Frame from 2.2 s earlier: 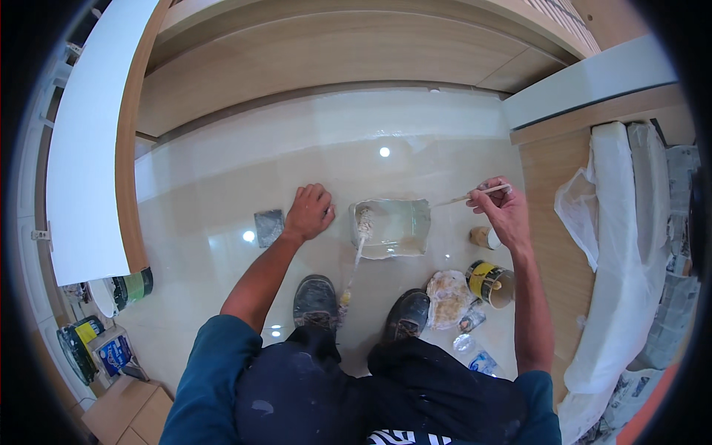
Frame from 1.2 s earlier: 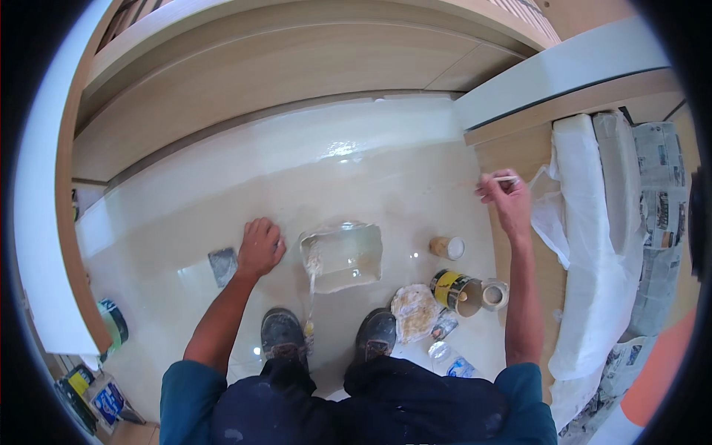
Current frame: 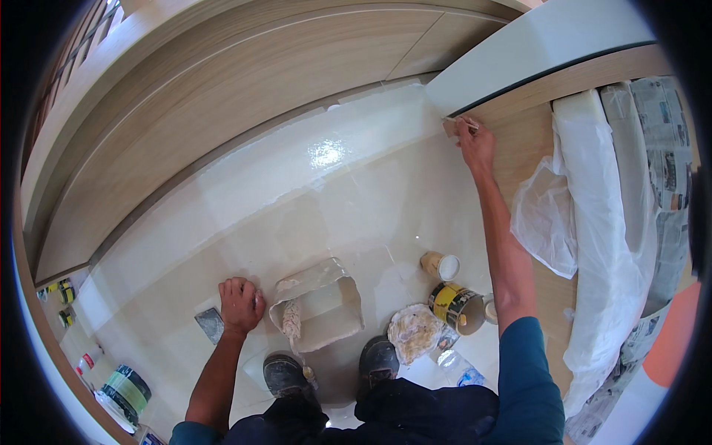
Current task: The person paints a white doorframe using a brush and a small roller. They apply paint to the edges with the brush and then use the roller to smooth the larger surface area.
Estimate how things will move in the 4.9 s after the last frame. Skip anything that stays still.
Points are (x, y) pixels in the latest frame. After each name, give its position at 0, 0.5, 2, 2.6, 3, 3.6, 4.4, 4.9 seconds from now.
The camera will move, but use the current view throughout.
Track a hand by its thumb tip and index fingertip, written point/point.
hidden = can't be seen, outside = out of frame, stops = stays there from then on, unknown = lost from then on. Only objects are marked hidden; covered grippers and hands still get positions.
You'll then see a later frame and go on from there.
small wooden-handled paintbrush: (461, 125) (454, 123) (457, 128) (481, 216) hidden hidden hidden (249, 282)
small paint roller with yellow handle: (299, 354) (299, 354) (299, 354) (299, 354) (299, 354) (299, 354) (323, 341) (344, 385)
left hand: (258, 294)/(252, 290) (258, 296)/(252, 289) (258, 295)/(250, 291) (258, 283)/(256, 278) (262, 314)/(265, 300) (281, 303)/(285, 292) (305, 320)/(263, 274) (321, 328)/(281, 278)
right hand: (461, 120)/(459, 124) (456, 114)/(457, 117) (455, 126)/(455, 128) (469, 212)/(462, 211) (380, 308)/(373, 288) (351, 326)/(355, 314) (347, 349)/(345, 342) (386, 365)/(386, 345)

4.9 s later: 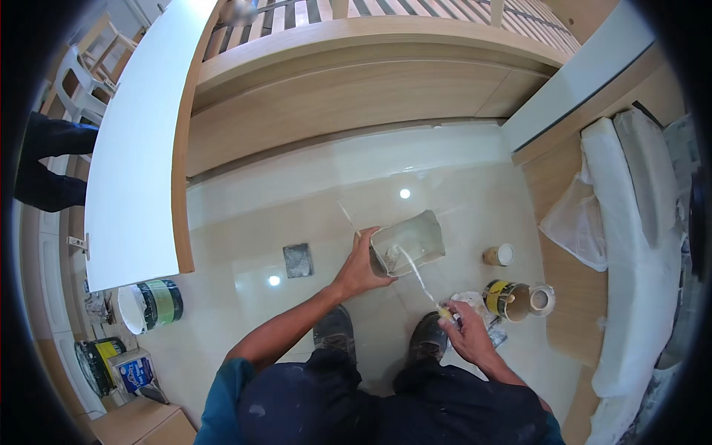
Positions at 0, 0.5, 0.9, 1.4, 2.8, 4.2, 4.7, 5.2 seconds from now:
small wooden-handled paintbrush: (352, 222) (350, 231) (352, 232) (346, 234) (339, 241) stops
small paint roller with yellow handle: (422, 284) (436, 255) (437, 237) (495, 235) (505, 172) (510, 173) (507, 165) (502, 156)
left hand: (395, 278)/(378, 226) (399, 279)/(375, 230) (402, 276)/(375, 230) (399, 278)/(373, 231) (391, 282)/(365, 236) stops
right hand: (441, 323)/(445, 305) (476, 300)/(467, 279) (469, 280)/(461, 260) (530, 301)/(521, 283) (504, 204)/(504, 194) (510, 202)/(510, 194) (508, 193)/(508, 184) (505, 181)/(505, 174)

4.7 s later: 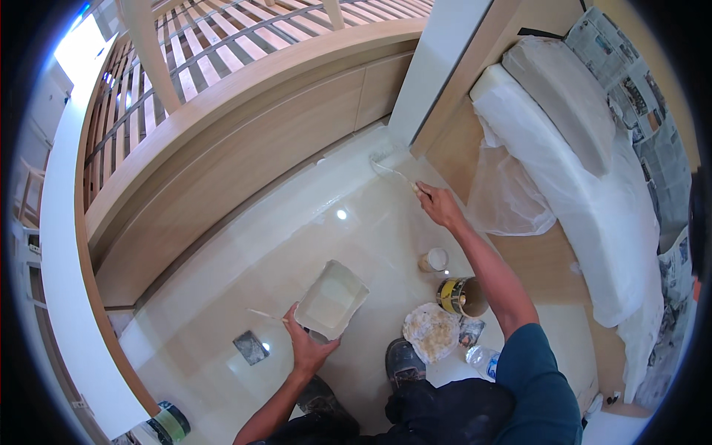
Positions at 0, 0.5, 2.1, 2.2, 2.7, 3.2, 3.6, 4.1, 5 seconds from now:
small wooden-handled paintbrush: (276, 318) (274, 321) (278, 317) (279, 316) (277, 321) (276, 323) (283, 335) (282, 337) hidden
small paint roller with yellow handle: (399, 175) (392, 167) (363, 198) (364, 205) (343, 200) (333, 207) (329, 209) (333, 226) (386, 293)
rectangular cut metal paint container: (332, 300) (330, 302) (332, 298) (333, 299) (332, 306) (332, 307) (336, 317) (335, 319) (329, 316)
left hand: (340, 334)/(298, 304) (340, 337)/(297, 306) (341, 335)/(297, 302) (342, 334)/(298, 301) (341, 339)/(297, 308) (340, 341)/(297, 310) (344, 350)/(300, 321) (345, 351)/(300, 323) (340, 347)/(295, 322)
right hand: (420, 193)/(418, 183) (412, 183)/(410, 174) (380, 218)/(380, 204) (387, 233)/(386, 218) (368, 235)/(367, 217) (360, 241)/(357, 223) (348, 238)/(343, 218) (356, 256)/(353, 236) (404, 343)/(403, 339)

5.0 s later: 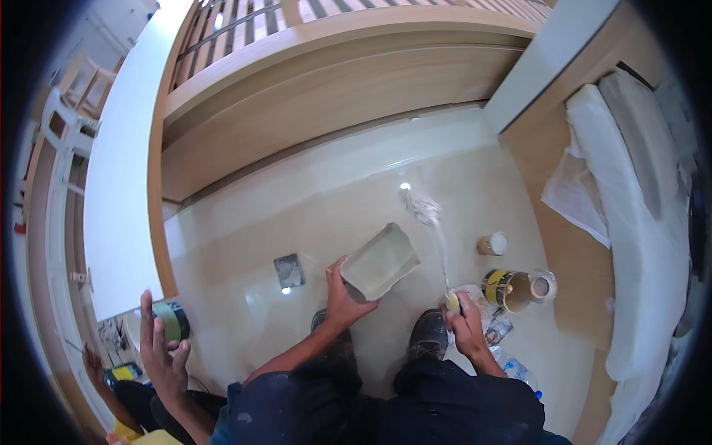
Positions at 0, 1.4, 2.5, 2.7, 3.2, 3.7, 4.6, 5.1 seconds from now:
small wooden-handled paintbrush: hidden (310, 306) (308, 309) (311, 303) (291, 259) (282, 233) hidden hidden
small paint roller with yellow handle: (443, 256) (404, 319) (404, 322) (403, 319) (384, 266) (424, 227) (445, 227) (446, 226)
rectangular cut metal paint container: (379, 263) (367, 295) (365, 297) (367, 295) (344, 245) (342, 234) (347, 233) (347, 227)
left hand: (378, 297)/(345, 258) (367, 328)/(331, 290) (367, 327)/(335, 293) (370, 322)/(335, 288) (354, 278)/(316, 252) (350, 250)/(306, 229) (349, 261)/(314, 237) (348, 266)/(313, 234)
right hand: (443, 310)/(442, 307) (376, 206)/(378, 202) (390, 230)/(385, 219) (396, 237)/(397, 236) (407, 303)/(414, 302) (419, 274)/(420, 279) (431, 279)/(433, 285) (432, 281)/(433, 287)

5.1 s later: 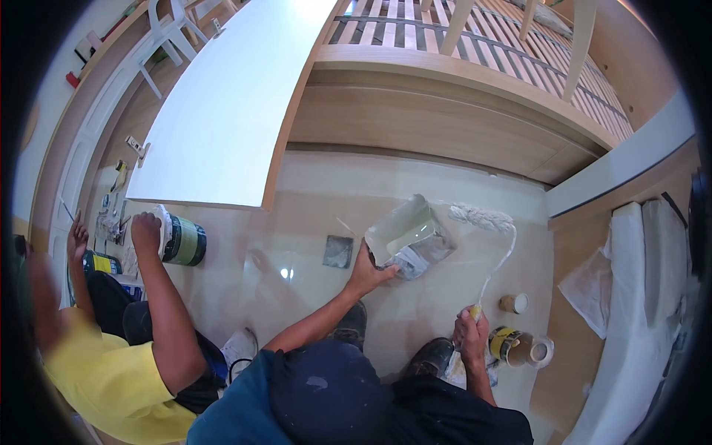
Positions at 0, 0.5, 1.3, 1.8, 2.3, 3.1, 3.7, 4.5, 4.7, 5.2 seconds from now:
small wooden-handled paintbrush: hidden (366, 230) hidden hidden (349, 237) (351, 242) (351, 294) (353, 293) (359, 299) (358, 279)
small paint roller with yellow handle: (494, 270) (494, 273) (492, 274) (496, 275) (466, 272) (444, 288) (420, 294) (415, 289) (416, 289) (420, 284)
rectangular cut metal paint container: (409, 237) (416, 232) (396, 225) (422, 231) (406, 247) stops
left hand: (400, 269)/(380, 229) (404, 268)/(388, 220) (402, 261)/(390, 217) (409, 262)/(392, 212) (397, 279)/(373, 237) (392, 283)/(370, 236) (378, 325)/(372, 289) (376, 318)/(374, 289) (377, 318)/(376, 289) (363, 304)/(376, 288)
right hand: (464, 310)/(461, 317) (463, 312)/(461, 318) (460, 313)/(458, 318) (466, 307)/(463, 314) (444, 308)/(444, 316) (427, 319)/(432, 331) (412, 323)/(424, 334) (403, 335)/(413, 331) (406, 334)/(415, 330) (423, 305)/(421, 311)

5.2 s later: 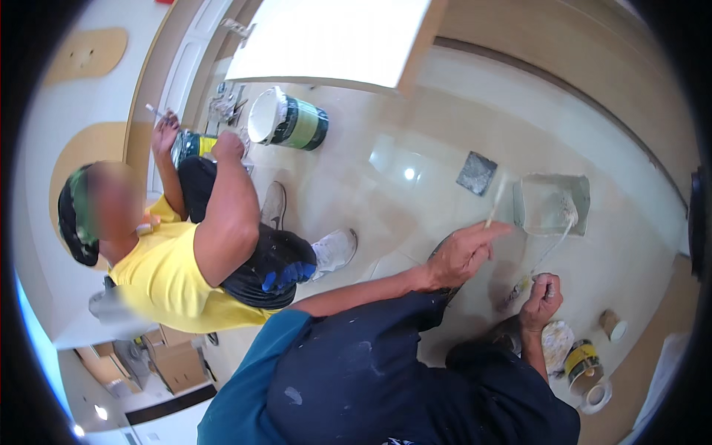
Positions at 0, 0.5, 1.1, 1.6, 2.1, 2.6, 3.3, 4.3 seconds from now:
small wooden-handled paintbrush: (491, 217) (471, 270) (472, 298) (469, 291) (461, 297) (448, 298) stops
small paint roller with yellow handle: (550, 250) (549, 250) (561, 254) (556, 252) (560, 255) (465, 158) (369, 93) (370, 71)
left hand: (485, 248)/(507, 237) (461, 283)/(476, 277) (467, 327)/(471, 315) (464, 323)/(471, 309) (455, 328)/(463, 312) (449, 319)/(455, 303) (441, 324)/(447, 307) (443, 327)/(452, 308)
right hand: (542, 277)/(537, 281) (504, 299)/(505, 307) (502, 311)/(508, 317) (513, 289)/(532, 283) (527, 298)/(533, 284) (373, 109)/(387, 94) (349, 115)/(368, 103) (351, 85)/(370, 77)

